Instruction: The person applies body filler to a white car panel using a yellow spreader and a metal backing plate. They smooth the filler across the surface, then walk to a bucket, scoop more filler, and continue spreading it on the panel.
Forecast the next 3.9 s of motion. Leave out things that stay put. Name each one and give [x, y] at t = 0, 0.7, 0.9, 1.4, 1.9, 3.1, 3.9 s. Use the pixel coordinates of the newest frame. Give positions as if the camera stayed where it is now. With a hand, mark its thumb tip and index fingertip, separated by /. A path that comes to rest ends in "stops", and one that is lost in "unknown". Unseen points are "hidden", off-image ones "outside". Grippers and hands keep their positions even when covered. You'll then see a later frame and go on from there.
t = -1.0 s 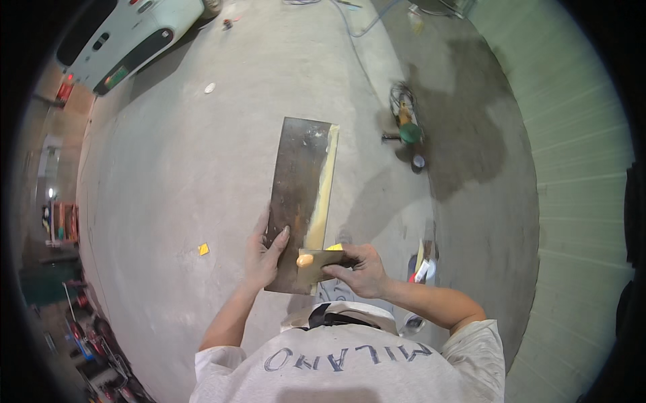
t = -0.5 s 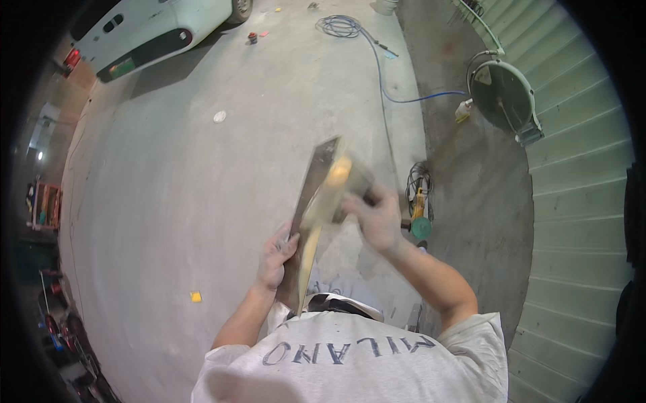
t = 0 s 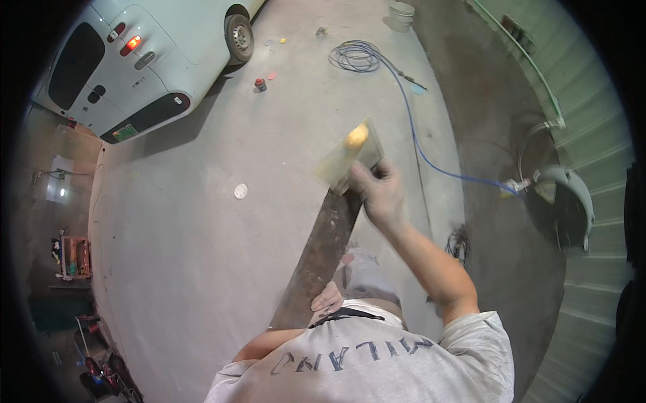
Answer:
long metal plate: [321, 247] [302, 43] [307, 22] outside outside outside outside
small filler spreader with orange dab: [350, 157] [289, 21] [286, 14] outside outside outside outside
left hand: [311, 254]/[354, 253] [295, 51]/[326, 48] [297, 28]/[320, 26] outside/[285, 0] outside outside outside
right hand: [359, 154]/[355, 146] [293, 23]/[296, 24] [293, 11]/[295, 12] outside outside outside outside

